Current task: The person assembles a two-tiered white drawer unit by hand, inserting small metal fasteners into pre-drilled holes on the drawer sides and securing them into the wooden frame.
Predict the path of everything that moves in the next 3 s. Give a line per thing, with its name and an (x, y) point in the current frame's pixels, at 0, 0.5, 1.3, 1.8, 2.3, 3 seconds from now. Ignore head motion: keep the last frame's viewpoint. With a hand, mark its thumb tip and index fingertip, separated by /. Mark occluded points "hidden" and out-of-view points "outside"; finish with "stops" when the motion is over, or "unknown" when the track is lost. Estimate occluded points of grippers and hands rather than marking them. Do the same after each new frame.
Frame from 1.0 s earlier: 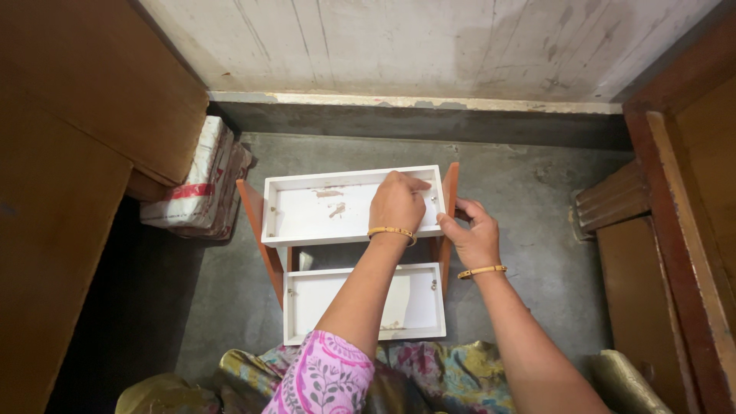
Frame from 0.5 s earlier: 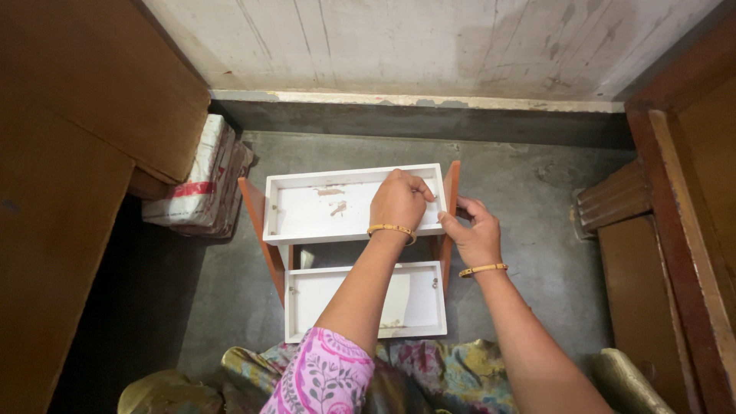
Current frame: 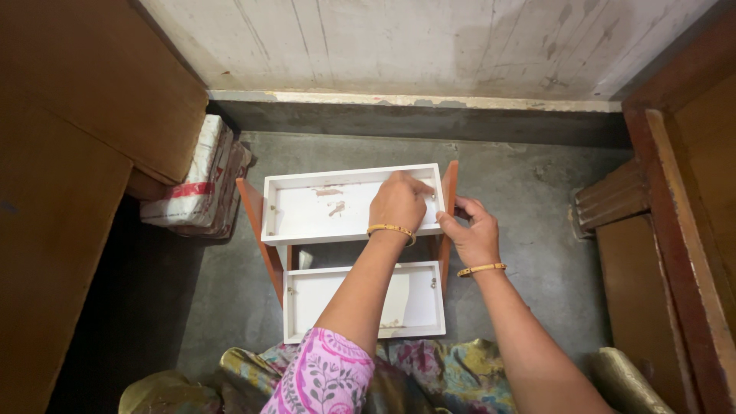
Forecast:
left hand: (414, 195)/(430, 189) (416, 195)/(429, 194) (433, 196)/(425, 200) (433, 197)/(429, 197) (432, 197)/(428, 197) (429, 192)/(427, 184)

